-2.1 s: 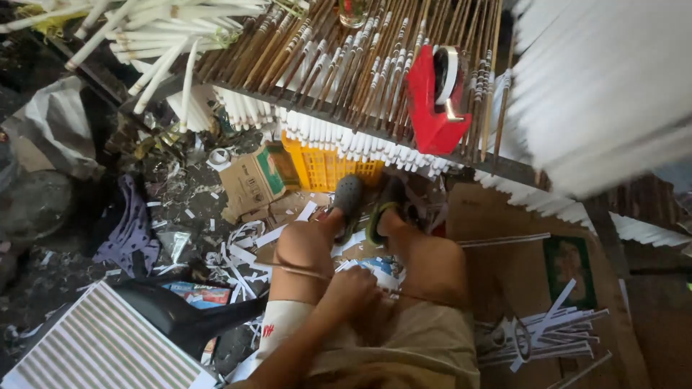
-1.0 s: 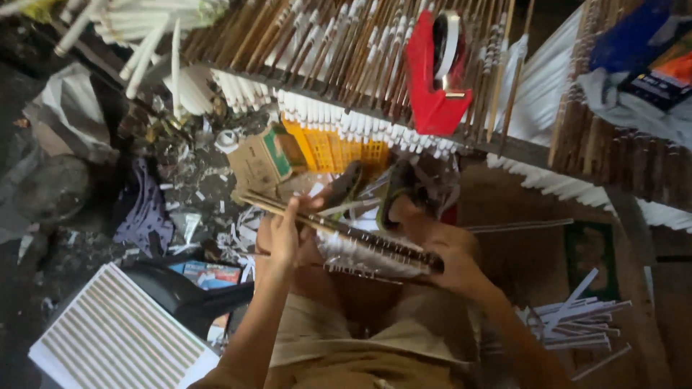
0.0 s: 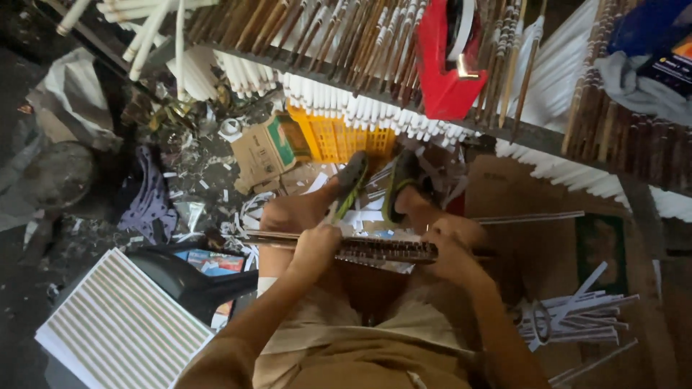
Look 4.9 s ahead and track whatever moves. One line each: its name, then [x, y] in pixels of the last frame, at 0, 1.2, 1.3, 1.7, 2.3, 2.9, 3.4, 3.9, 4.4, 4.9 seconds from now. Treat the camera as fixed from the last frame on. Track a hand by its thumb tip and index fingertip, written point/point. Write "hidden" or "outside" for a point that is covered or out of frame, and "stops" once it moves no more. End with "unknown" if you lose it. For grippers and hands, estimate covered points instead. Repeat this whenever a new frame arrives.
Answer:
row of white candles on a wooden stick: [373, 254] [385, 286] [385, 286] [385, 286] [390, 283] [383, 281] [382, 278] stops
small gold and white label strip: hidden hidden hidden hidden [440, 245] [442, 242] [449, 240] [454, 239] [438, 249] [433, 247]
left hand: [328, 238]/[332, 239] [371, 203]/[385, 180] [373, 202]/[392, 180] [373, 219]/[391, 207] [393, 260]/[388, 248] [385, 273]/[385, 230] [403, 270]/[418, 230] [414, 268]/[421, 237] stops
right hand: [422, 261]/[426, 243] [407, 259]/[424, 210] [403, 256]/[425, 202] [395, 249]/[422, 198] [441, 246]/[435, 242] [448, 247]/[449, 245] [455, 245]/[451, 248] [460, 245]/[456, 261] [447, 249]/[448, 247] [443, 249]/[449, 248]

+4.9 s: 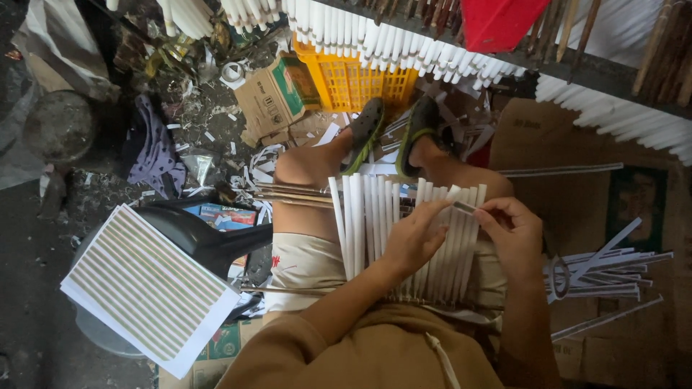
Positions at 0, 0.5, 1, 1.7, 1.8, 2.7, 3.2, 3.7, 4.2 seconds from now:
red tape dispenser: [500, 22] [500, 22] [500, 22] [500, 22] [500, 22] [500, 22] outside [504, 4] [504, 4]
small gold and white label strip: [464, 206] [462, 205] [452, 207] [431, 219] [434, 218] hidden hidden hidden hidden
left hand: [445, 225]/[451, 200] [446, 223]/[450, 201] [444, 223]/[444, 203] [441, 236]/[438, 216] [437, 229]/[439, 216] [392, 190]/[401, 212] [397, 195]/[404, 216] [381, 179]/[386, 163] [380, 162]/[402, 153]
right hand: [475, 208]/[481, 208] [471, 206]/[480, 204] [450, 204]/[454, 197] [437, 219]/[442, 210] [434, 222]/[442, 206] outside/[534, 22] outside [441, 159]/[439, 165] [399, 195]/[410, 199]

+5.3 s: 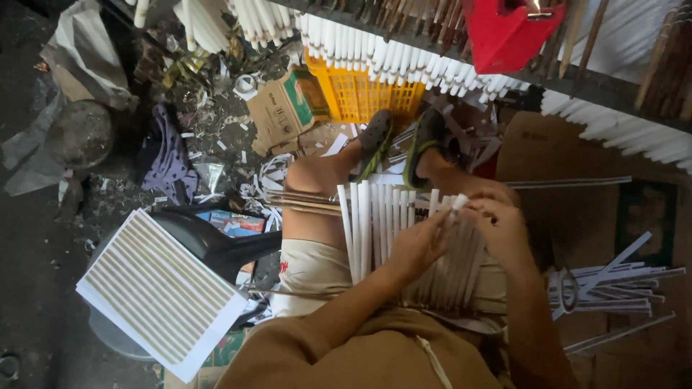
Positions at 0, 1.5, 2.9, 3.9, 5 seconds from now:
red tape dispenser: [510, 31] [510, 31] [510, 31] [510, 31] outside
left hand: [448, 232]/[451, 207] [396, 195]/[409, 177] [459, 236]/[462, 215] [415, 197]/[417, 207] [406, 200]/[413, 212]
right hand: [464, 210]/[465, 202] [410, 226]/[425, 174] [462, 215]/[468, 207] [419, 243]/[428, 227] outside/[530, 5]

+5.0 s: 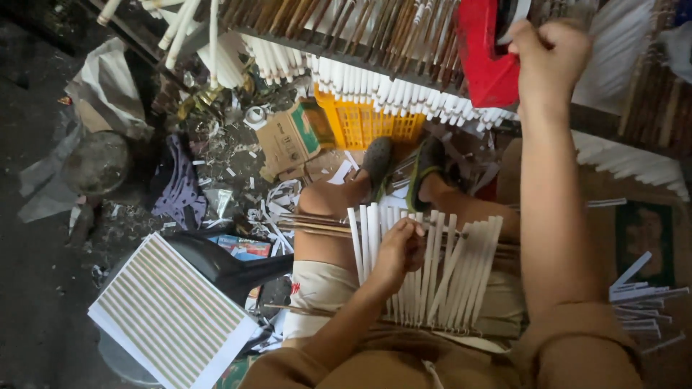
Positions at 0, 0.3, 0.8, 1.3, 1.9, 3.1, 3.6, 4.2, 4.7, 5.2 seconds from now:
red tape dispenser: [492, 49] [492, 57] [509, 90] stops
small gold and white label strip: hidden hidden hidden [419, 229] [418, 235] [495, 230] [475, 239] [454, 248] hidden hidden
left hand: [412, 224]/[418, 235] [412, 221]/[418, 233] [416, 226]/[423, 232] [398, 218]/[414, 210] [404, 225]/[421, 223] [455, 267]/[463, 227] [465, 258]/[470, 232] [463, 263]/[462, 247] [427, 226]/[436, 221] [415, 223]/[431, 219]
right hand: [517, 27]/[516, 52] [531, 70]/[526, 95] [524, 55]/[582, 9] [414, 243]/[413, 259] [423, 244]/[422, 236] [504, 235]/[502, 236] [481, 235]/[484, 231] [460, 247]/[468, 247] [446, 251]/[473, 197] [429, 257]/[442, 213]

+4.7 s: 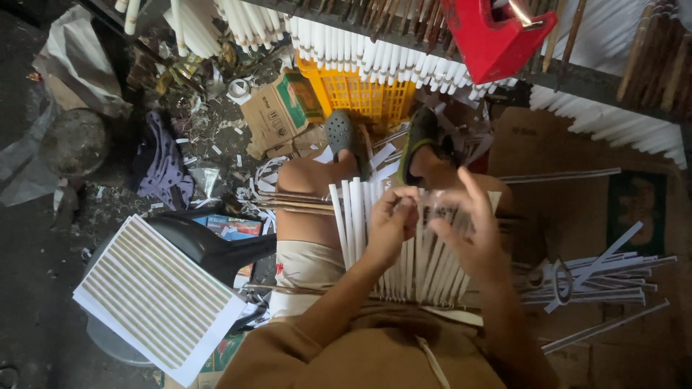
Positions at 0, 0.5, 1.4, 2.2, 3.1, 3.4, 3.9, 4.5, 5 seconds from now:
row of white candles on a wooden stick: [411, 246] [411, 246] [409, 241] [410, 241] [410, 241] [407, 240] [408, 244] [394, 246] [391, 252]
small gold and white label strip: hidden [419, 209] [490, 210] [484, 207] [485, 211] [479, 217] [460, 239] hidden hidden
left hand: [413, 201]/[423, 195] [399, 198]/[416, 193] [439, 236]/[446, 245] [453, 226]/[463, 202] [468, 234]/[474, 208] [470, 234]/[473, 217] [465, 257]/[465, 242] [328, 217]/[331, 204] [333, 208]/[322, 208]
right hand: [431, 227]/[459, 169] [415, 233]/[427, 187] [495, 216]/[494, 218] [496, 213]/[500, 210] [496, 216]/[500, 212] [481, 216]/[481, 212] [464, 241]/[469, 229] [460, 205]/[468, 192] [440, 204]/[461, 218]

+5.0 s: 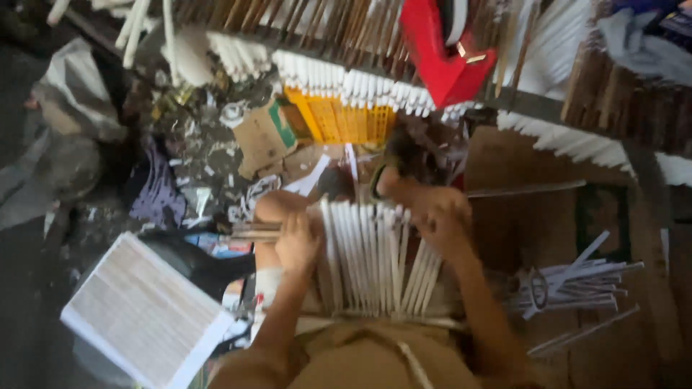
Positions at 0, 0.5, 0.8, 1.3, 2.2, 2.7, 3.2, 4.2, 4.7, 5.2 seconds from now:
red tape dispenser: [446, 48] [446, 48] [446, 48] [446, 39] [429, 33] [423, 63] stops
small gold and white label strip: hidden hidden hidden hidden hidden hidden hidden [445, 224] [476, 228] [474, 228]
left hand: [317, 219]/[307, 219] [318, 222]/[320, 224] [311, 214]/[312, 216] [308, 211]/[312, 212] [308, 213]/[311, 206] [308, 218]/[310, 205] [347, 239]/[368, 229] [390, 302]/[386, 305] [406, 266]/[411, 267] [412, 234]/[409, 230]
right hand: [416, 212]/[437, 225] [412, 209]/[415, 220] [421, 197]/[417, 192] [489, 41]/[478, 41] [466, 16]/outside [464, 59]/[512, 16] [355, 257]/[359, 262] [451, 232]/[445, 238] [484, 237]/[478, 236] [484, 237]/[477, 234]

